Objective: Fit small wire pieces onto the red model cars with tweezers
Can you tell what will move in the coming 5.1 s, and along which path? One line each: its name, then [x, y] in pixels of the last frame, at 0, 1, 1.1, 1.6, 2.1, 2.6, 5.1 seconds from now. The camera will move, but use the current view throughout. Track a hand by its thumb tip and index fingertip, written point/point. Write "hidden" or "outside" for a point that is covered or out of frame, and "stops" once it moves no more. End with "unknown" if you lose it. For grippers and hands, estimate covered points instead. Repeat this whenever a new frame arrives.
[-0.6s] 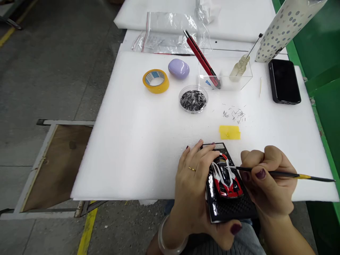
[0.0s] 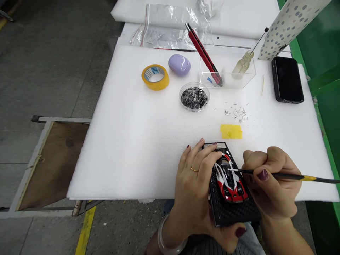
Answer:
black tweezers with yellow band: [290, 176] [287, 176] [287, 176] [287, 176] [325, 182] [317, 196] outside
red and white model car on black base: [230, 181] [231, 182] [231, 182] [231, 182] [235, 179] [249, 164] outside
left hand: [215, 174]/[223, 156] [216, 172]/[222, 154] [217, 173]/[222, 155] [219, 174]/[222, 155] [267, 223]/[230, 158] [279, 195]/[248, 160] [216, 164]/[213, 160]
right hand: [257, 169]/[266, 181] [255, 169]/[264, 179] [255, 169]/[263, 179] [255, 171]/[265, 179] [302, 166]/[291, 166] [275, 180]/[296, 184] outside

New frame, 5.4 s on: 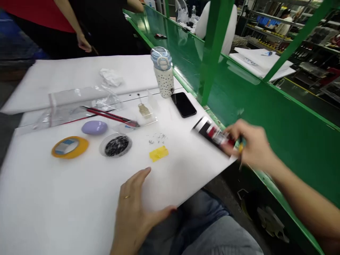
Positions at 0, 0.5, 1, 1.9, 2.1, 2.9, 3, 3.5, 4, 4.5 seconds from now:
black tweezers with yellow band: [241, 147] [156, 111] [163, 122] [184, 154] [159, 104] [153, 124] [153, 115] [157, 119] [159, 119] [160, 118]
red and white model car on black base: [216, 136] [141, 209] [146, 203] [146, 202] [145, 202] [145, 201] stops
thin glue needle with dark knob: [140, 100] [140, 100] [147, 117] [164, 157] [139, 99] [134, 101] stops
left hand: [168, 196]/[149, 173] [166, 217]/[153, 179] [178, 227]/[157, 177] [176, 223]/[154, 181] [175, 223]/[155, 183] [177, 226]/[155, 183] [177, 227]/[155, 183] [177, 224]/[154, 183] stops
right hand: [225, 142]/[237, 140] [144, 105]/[150, 110] unknown

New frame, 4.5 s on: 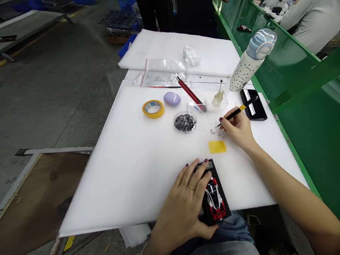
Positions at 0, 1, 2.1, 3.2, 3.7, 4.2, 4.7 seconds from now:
black tweezers with yellow band: [236, 113] [264, 107] [256, 113] [252, 115] [255, 114] [249, 147] [251, 149]
left hand: [220, 227]/[213, 175] [216, 224]/[212, 175] [214, 218]/[212, 175] [214, 218]/[212, 175] [216, 219]/[212, 175] [218, 223]/[212, 175] [218, 226]/[212, 174]
right hand: [220, 120]/[225, 119] [240, 115]/[249, 114] [238, 122]/[243, 121] [234, 124]/[241, 124] [235, 122]/[243, 122] [222, 151]/[233, 151] [227, 152]/[237, 154]

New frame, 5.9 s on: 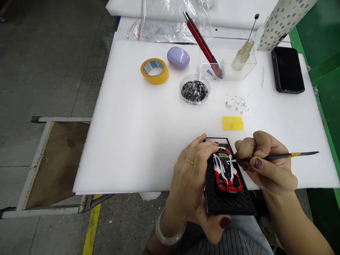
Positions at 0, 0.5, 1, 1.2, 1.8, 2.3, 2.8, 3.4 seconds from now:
black tweezers with yellow band: [276, 157] [276, 156] [275, 156] [275, 156] [275, 156] [294, 155] [328, 223] [308, 217]
red and white model car on black base: [227, 174] [227, 173] [227, 173] [227, 173] [227, 174] [235, 176] [252, 176] [251, 174]
left hand: [236, 198]/[222, 150] [230, 187]/[222, 151] [239, 202]/[223, 150] [239, 206]/[222, 150] [231, 187]/[222, 150] [249, 212]/[226, 152] [279, 209]/[248, 166] [280, 202]/[246, 167]
right hand: [251, 162]/[262, 165] [250, 161]/[261, 165] [250, 160]/[261, 165] [249, 161]/[263, 166] [250, 161]/[263, 166] [281, 157]/[284, 158] [278, 203]/[289, 193] [263, 195]/[287, 196]

